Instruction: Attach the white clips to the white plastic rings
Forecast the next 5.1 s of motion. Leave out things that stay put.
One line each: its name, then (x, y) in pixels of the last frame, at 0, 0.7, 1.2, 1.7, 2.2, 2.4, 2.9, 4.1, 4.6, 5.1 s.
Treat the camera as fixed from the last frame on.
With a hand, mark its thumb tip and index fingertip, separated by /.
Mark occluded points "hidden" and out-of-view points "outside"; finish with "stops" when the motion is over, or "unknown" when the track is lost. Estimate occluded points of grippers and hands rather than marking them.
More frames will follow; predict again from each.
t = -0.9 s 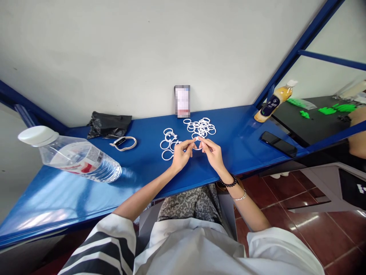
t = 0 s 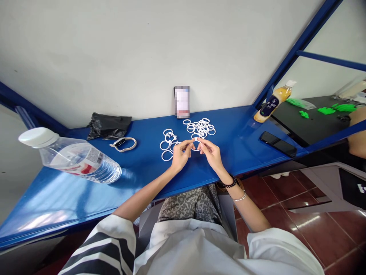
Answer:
left hand: (194, 143)/(197, 141) (194, 142)/(196, 136) (202, 148)/(198, 137) (203, 150)/(197, 139) (204, 151)/(199, 141) (203, 149)/(197, 139) (200, 148)/(198, 138) (201, 149)/(199, 139) (201, 147)/(198, 136) (195, 142)/(196, 141)
right hand: (201, 144)/(196, 139) (199, 145)/(198, 144) (201, 143)/(200, 142) (202, 143)/(199, 142) (202, 143)/(200, 145) (201, 143)/(199, 139) (198, 145)/(196, 147) (200, 144)/(198, 143) (202, 142)/(200, 139) (206, 139)/(204, 137)

